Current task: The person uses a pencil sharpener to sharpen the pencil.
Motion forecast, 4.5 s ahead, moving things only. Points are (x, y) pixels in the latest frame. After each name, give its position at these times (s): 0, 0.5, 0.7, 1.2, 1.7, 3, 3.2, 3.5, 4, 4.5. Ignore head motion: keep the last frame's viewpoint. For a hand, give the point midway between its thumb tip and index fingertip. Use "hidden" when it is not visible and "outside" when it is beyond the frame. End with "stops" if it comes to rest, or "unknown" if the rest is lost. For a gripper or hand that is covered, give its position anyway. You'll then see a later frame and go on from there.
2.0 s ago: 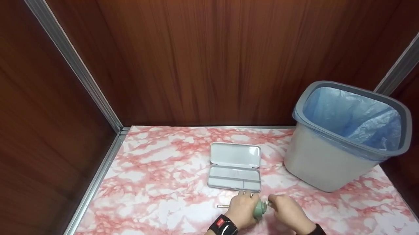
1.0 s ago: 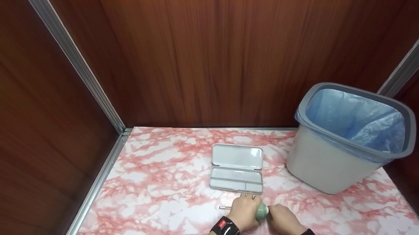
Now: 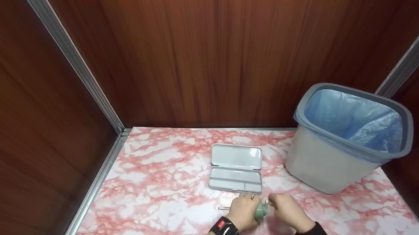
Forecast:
right hand: (274, 203) (270, 202) (271, 209) (272, 226) (274, 218) (271, 215) (273, 222) (272, 228) (276, 212) (272, 198)

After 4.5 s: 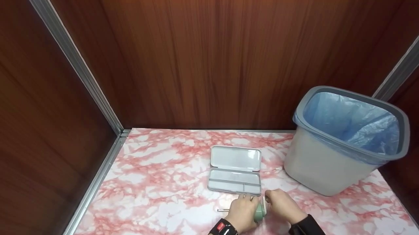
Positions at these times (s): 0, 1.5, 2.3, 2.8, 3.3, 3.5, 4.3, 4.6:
right hand: (271, 200) (273, 223) (271, 200) (269, 209) (271, 224) (273, 229) (273, 207) (271, 200)

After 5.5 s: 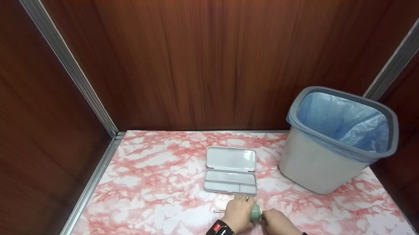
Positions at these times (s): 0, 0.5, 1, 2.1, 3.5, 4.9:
right hand: (267, 222) (268, 226) (269, 203) (268, 224) (266, 200) (266, 229)

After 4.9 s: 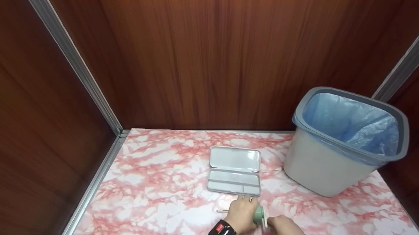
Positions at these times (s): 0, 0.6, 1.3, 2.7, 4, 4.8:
green hand-crank pencil sharpener: (257, 213) (257, 213) (257, 213) (250, 212) (248, 212) (247, 211)
pencil: (224, 211) (224, 211) (224, 211) (233, 209) (201, 203) (231, 171)
left hand: (257, 212) (258, 212) (259, 211) (235, 201) (195, 202) (222, 170)
right hand: (269, 231) (273, 215) (268, 203) (253, 197) (241, 209) (237, 207)

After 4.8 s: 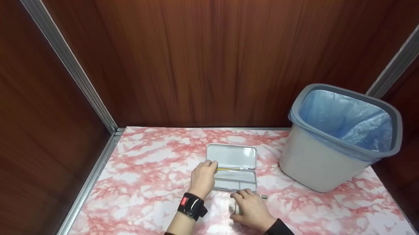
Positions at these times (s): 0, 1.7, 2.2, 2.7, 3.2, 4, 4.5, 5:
clear plastic shavings drawer: hidden hidden hidden hidden hidden (226, 211) (214, 199) (209, 193)
left hand: (218, 167) (225, 174) (240, 205) (243, 211) (241, 211) (225, 211) (215, 199) (210, 193)
right hand: (234, 204) (234, 204) (246, 204) (248, 207) (249, 207) (245, 202) (340, 148) (359, 150)

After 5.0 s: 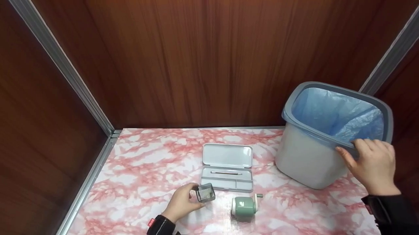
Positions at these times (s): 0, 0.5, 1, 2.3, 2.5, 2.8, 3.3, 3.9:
clear plastic shavings drawer: (205, 193) (211, 180) (232, 145) (290, 118) (264, 124) (226, 167) (219, 209) (226, 209)
gray trash bin with blue liner: (331, 135) (328, 141) (317, 147) stops
left hand: (206, 193) (211, 180) (232, 145) (288, 118) (263, 125) (227, 166) (219, 208) (228, 209)
right hand: (351, 147) (354, 157) (351, 164) (352, 164) (350, 162) (325, 186) (245, 204) (244, 206)

